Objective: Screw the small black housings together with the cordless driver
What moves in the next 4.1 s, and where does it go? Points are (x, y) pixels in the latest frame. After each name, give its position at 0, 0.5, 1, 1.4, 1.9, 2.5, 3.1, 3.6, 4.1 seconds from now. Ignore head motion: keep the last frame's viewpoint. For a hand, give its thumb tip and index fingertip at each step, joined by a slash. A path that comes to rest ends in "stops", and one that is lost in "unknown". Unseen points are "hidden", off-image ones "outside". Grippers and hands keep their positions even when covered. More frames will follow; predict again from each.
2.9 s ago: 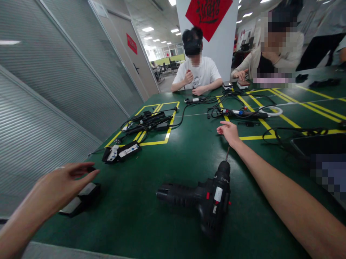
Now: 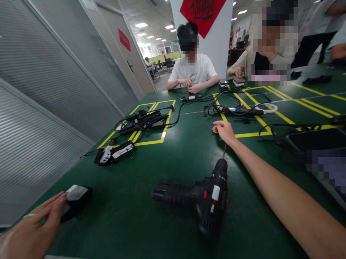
small black housing with white labels: hidden hidden (88, 198) (172, 147) (205, 134) stops
black cordless driver: (202, 196) (202, 196) (202, 196) (202, 196) (202, 196) (202, 196) (205, 192) (237, 144) (255, 153)
right hand: (218, 128)/(213, 124) (217, 128)/(213, 124) (217, 128)/(213, 124) (220, 127)/(216, 123) (220, 127)/(218, 122) (221, 127)/(217, 122) (238, 129)/(236, 123) (225, 156)/(220, 145) (242, 145)/(237, 145)

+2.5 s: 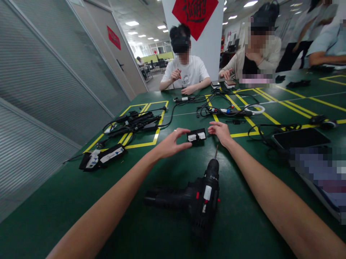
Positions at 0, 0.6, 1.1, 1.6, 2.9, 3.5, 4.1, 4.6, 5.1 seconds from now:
black cordless driver: (195, 197) (199, 193) (228, 144) (244, 153) (239, 163) stops
left hand: (191, 145)/(192, 133) (184, 209)/(189, 178) (223, 170)/(218, 144) (203, 139)/(203, 133) (200, 135)/(201, 132) (198, 137)/(200, 126) (197, 137)/(200, 126) (197, 136)/(200, 132) (198, 135)/(200, 132)
right hand: (213, 128)/(210, 123) (229, 130)/(227, 124) (216, 157)/(212, 146) (232, 146)/(228, 146) (221, 163)/(224, 174) (220, 166)/(220, 168) (222, 162)/(222, 166) stops

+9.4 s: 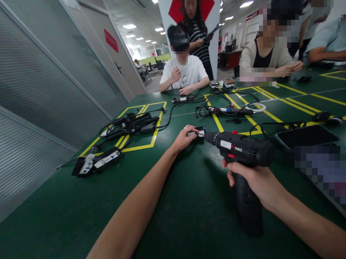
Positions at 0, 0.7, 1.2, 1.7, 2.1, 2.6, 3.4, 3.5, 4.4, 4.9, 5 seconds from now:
black cordless driver: (244, 161) (244, 161) (244, 161) (243, 161) (243, 163) (242, 163) (241, 161) (240, 160) stops
right hand: (227, 164)/(224, 166) (226, 163)/(222, 165) (227, 164)/(224, 166) (226, 164)/(223, 167) (224, 165)/(223, 170) (224, 166)/(224, 169) (223, 164)/(223, 166) (223, 164)/(222, 166) (219, 167)/(215, 162) (221, 165)/(219, 169) (221, 166)/(219, 170)

